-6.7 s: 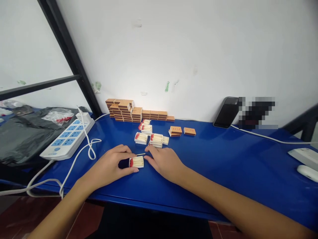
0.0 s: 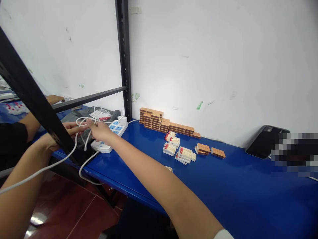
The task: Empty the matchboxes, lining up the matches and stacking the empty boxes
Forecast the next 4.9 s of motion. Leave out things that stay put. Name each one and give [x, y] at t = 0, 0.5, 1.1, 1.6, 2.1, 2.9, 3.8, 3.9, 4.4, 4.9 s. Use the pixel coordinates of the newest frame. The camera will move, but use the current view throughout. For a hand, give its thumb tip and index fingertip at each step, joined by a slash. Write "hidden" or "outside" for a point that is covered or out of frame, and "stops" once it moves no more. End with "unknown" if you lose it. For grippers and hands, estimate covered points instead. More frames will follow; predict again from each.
white cable: [82, 129] [92, 152] stops
orange matchbox sleeve: [203, 149] [203, 149] [203, 149] [203, 149] [203, 147] [202, 129] stops
orange matchbox sleeve: [218, 153] [218, 153] [218, 153] [218, 153] [218, 153] [218, 153] [218, 150] [217, 148] [198, 142] [197, 141]
right hand: [84, 120]/[87, 130] [129, 152]/[129, 157] [213, 145]/[211, 146] [208, 150]/[208, 140] [208, 151]/[206, 145] [204, 134]/[206, 129] [218, 154]/[219, 149] [218, 153]/[218, 149] [201, 149]/[198, 138] [201, 145]/[201, 145]

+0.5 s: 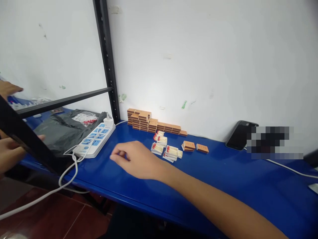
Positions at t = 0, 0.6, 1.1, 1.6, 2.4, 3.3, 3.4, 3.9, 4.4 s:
orange matchbox sleeve: [189, 145] [189, 145] [189, 145] [189, 145] [188, 128] stops
orange matchbox sleeve: [202, 148] [202, 148] [202, 148] [202, 148] [202, 148] [202, 147] [202, 145] [182, 141] [181, 140]
right hand: [113, 157]/[113, 161] [197, 143]/[195, 144] [193, 148]/[193, 138] [194, 148]/[192, 143] [190, 133]/[192, 128] [203, 150]/[203, 146] [202, 150]/[203, 146] [185, 147]/[182, 137] [184, 144]/[185, 143]

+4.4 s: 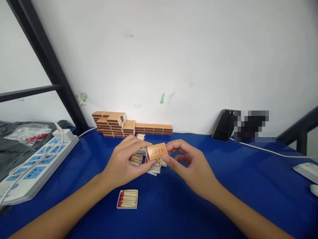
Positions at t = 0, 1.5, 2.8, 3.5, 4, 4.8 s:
orange matchbox sleeve: [158, 151] [176, 134] stops
white matchbox tray: [149, 153] [165, 198] [166, 195] stops
white matchbox tray: [153, 161] [153, 161] [153, 161] [153, 161] [155, 161] [180, 144]
white matchbox tray: hidden hidden hidden hidden [154, 166] [179, 149]
left hand: [154, 160]/[154, 148] [167, 208]/[171, 195] [173, 210]/[170, 191] [141, 147]/[140, 140] [146, 155]/[147, 146] [144, 150]/[141, 134]
right hand: [163, 157]/[165, 153] [178, 136]/[181, 136] [180, 136]/[182, 136] [166, 162]/[161, 151] [151, 171]/[152, 162] [179, 151]/[179, 143]

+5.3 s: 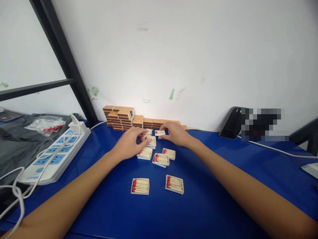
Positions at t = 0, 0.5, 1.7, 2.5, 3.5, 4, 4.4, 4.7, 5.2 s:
white matchbox tray: [160, 133] [158, 132] [158, 131] [159, 133] [181, 137] [198, 140] stops
white matchbox tray: hidden hidden hidden [183, 145] [186, 142] [162, 140] [161, 138] [161, 138] [160, 135]
left hand: [151, 140]/[149, 133] [148, 134]/[148, 133] [147, 133]/[147, 134] [147, 134]/[148, 134] [144, 132]/[144, 133] stops
right hand: [159, 138]/[161, 132] [159, 131]/[157, 132] [160, 129]/[161, 127] [161, 135]/[162, 132] [186, 147]/[187, 141] [164, 143]/[164, 139] [162, 142]/[162, 138] [161, 143]/[162, 139] [160, 133]/[162, 130]

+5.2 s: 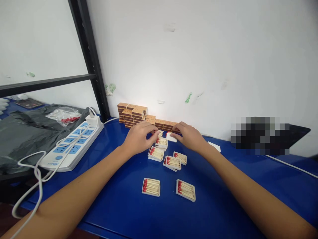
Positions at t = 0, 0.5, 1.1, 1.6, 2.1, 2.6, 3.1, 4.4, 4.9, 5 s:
white matchbox tray: [171, 137] [174, 133] [217, 159] stops
white matchbox tray: [180, 158] [180, 158] [180, 158] [175, 149] [172, 137] [171, 135] [173, 136] [203, 145] stops
white matchbox tray: [173, 162] [173, 162] [173, 162] [173, 162] [173, 162] [173, 162] [173, 162] [173, 162] [177, 157] [178, 147]
right hand: [172, 134]/[173, 132] [171, 137]/[172, 132] [199, 152]/[200, 146] [176, 153]/[174, 148] [172, 140]/[171, 139] [173, 132]/[173, 130] [174, 137]/[172, 133] [194, 145]/[194, 140] [177, 161]/[176, 150] [178, 153]/[179, 144]

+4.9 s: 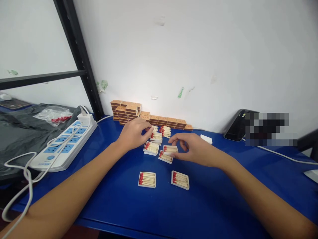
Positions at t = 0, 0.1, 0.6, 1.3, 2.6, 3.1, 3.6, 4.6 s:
white matchbox tray: [170, 150] [172, 141] [168, 140] [167, 133] [190, 132] [195, 140] stops
white matchbox tray: [165, 157] [165, 157] [165, 157] [165, 157] [165, 157] [166, 153] [165, 141] [167, 137]
right hand: [170, 154]/[170, 144] [172, 146]/[173, 138] [168, 144]/[166, 138] [169, 131]/[169, 130] [188, 135]/[189, 131] [167, 156]/[166, 151] [168, 142]/[167, 144] [169, 141]/[169, 135]

